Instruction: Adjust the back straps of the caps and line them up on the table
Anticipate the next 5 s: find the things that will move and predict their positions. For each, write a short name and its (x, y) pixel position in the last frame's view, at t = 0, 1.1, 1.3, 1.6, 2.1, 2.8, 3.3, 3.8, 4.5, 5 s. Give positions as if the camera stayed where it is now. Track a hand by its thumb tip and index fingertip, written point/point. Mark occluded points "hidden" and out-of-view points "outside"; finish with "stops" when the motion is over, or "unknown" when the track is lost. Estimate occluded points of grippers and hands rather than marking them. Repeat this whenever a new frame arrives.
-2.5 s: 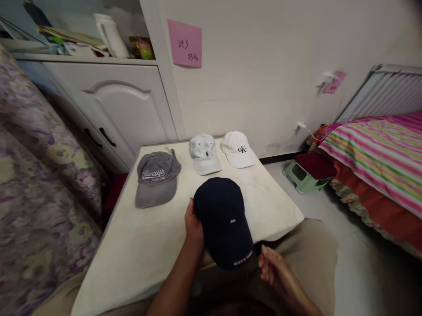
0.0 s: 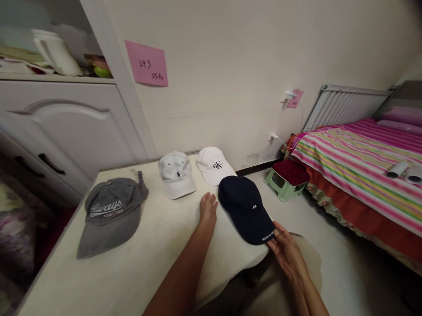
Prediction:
navy baseball cap: (245, 208) (245, 208) (244, 208) (244, 209) (243, 209) (243, 209) (242, 209) (243, 210) (242, 211) (245, 217)
right hand: (273, 229)/(275, 223) (273, 227)/(273, 223) (272, 228)/(273, 223) (272, 230)/(273, 225) (272, 230)/(272, 224) (271, 229)/(273, 224) (272, 229)/(272, 224) (271, 233)/(272, 227) (272, 234)/(273, 229) (247, 269)/(248, 273)

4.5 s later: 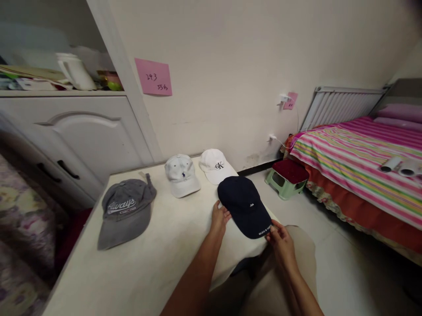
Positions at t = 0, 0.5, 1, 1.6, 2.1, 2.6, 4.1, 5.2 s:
gray "Always" baseball cap: (126, 211) (126, 211) (126, 211) (126, 211) (126, 207) (118, 198) (201, 282) (190, 285)
left hand: (228, 206)/(221, 199) (201, 248)/(198, 240) (117, 266)/(111, 263) (114, 255)/(109, 253) (111, 226)/(108, 225) (103, 214)/(96, 208) (157, 272)/(163, 268) (150, 284)/(152, 286)
right hand: (270, 225)/(272, 221) (248, 254)/(250, 259) (193, 252)/(197, 257) (195, 251)/(197, 256) (194, 252)/(197, 257) (194, 250)/(197, 256) (210, 248)/(206, 251) (211, 252)/(209, 253)

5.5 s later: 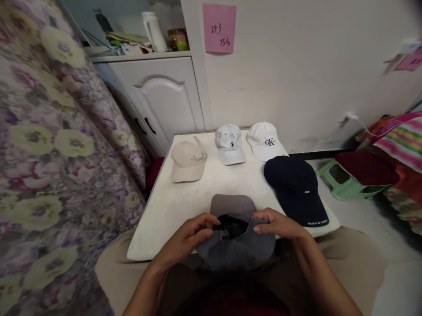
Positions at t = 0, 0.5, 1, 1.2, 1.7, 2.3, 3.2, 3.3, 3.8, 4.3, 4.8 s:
gray "Always" baseball cap: (235, 233) (226, 193) (231, 209) (233, 209) (239, 208) (239, 209) (243, 208) (244, 209) (241, 209) stops
left hand: (214, 231)/(220, 225) (203, 174)/(201, 174) (217, 198)/(217, 198) (219, 198)/(221, 199) (227, 197)/(230, 200) (239, 202)/(242, 205) (236, 199)/(239, 204) (237, 200)/(240, 205) (240, 200)/(237, 205) (240, 201)/(236, 204) (241, 205)/(238, 207)
right hand: (254, 230)/(252, 233) (244, 164)/(240, 163) (249, 191)/(251, 196) (247, 192)/(250, 200) (254, 188)/(252, 190) (240, 202)/(241, 199) (260, 191)/(258, 197) (256, 191)/(256, 198) (245, 194)/(249, 201) (244, 196)/(248, 204) (245, 203)/(247, 211)

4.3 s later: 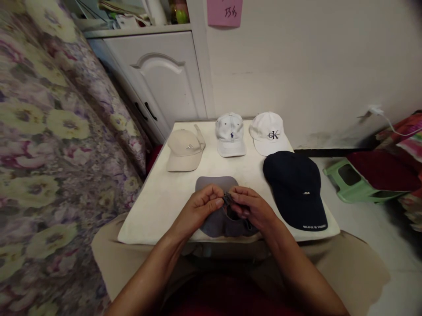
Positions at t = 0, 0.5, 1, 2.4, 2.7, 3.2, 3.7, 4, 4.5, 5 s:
left hand: (225, 200)/(221, 201) (226, 203)/(224, 205) (226, 203)/(222, 206) (227, 207)/(224, 211) (228, 208)/(224, 213) (230, 210)/(225, 215) (229, 205)/(226, 217) (226, 198)/(226, 212) (214, 193)/(210, 200) (222, 203)/(217, 207)
right hand: (230, 195)/(235, 203) (231, 202)/(234, 210) (233, 205)/(233, 202) (236, 209)/(238, 211) (233, 212)/(236, 214) (232, 210)/(235, 214) (228, 216)/(232, 218) (228, 211)/(232, 215) (229, 205)/(233, 210) (224, 204)/(228, 210)

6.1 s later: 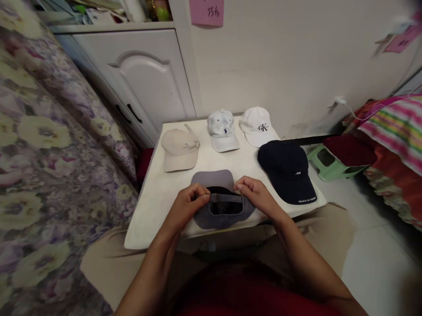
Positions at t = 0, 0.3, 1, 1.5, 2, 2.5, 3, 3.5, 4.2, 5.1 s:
gray "Always" baseball cap: (222, 201) (224, 200) (222, 198) (210, 197) stops
left hand: (211, 196)/(203, 202) (217, 196)/(209, 202) (225, 203)/(227, 193) (202, 202)/(211, 201) (215, 197)/(216, 198) (216, 195)/(216, 196) (216, 193)/(215, 195) (216, 192)/(216, 195) (217, 195)/(219, 195) (219, 195)/(213, 194)
right hand: (236, 186)/(236, 192) (242, 183)/(241, 188) (230, 194)/(231, 188) (211, 197)/(208, 191) (217, 193)/(218, 190) (219, 188)/(218, 190) (221, 188)/(218, 189) (220, 188)/(221, 188) (224, 186)/(225, 191) (220, 188)/(228, 191)

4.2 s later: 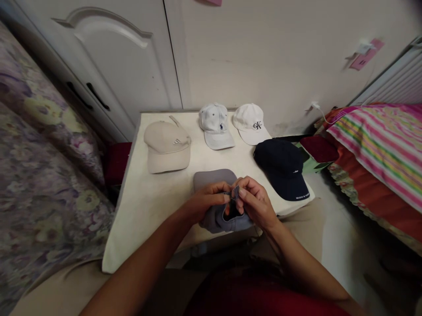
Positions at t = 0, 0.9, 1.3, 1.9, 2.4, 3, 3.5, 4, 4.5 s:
right hand: (240, 190)/(240, 194) (235, 191)/(241, 194) (235, 192)/(241, 196) (238, 194)/(236, 198) (239, 195)/(240, 199) (240, 197)/(239, 199) (240, 199)/(238, 201) (241, 196)/(236, 197) (238, 199)/(230, 196)

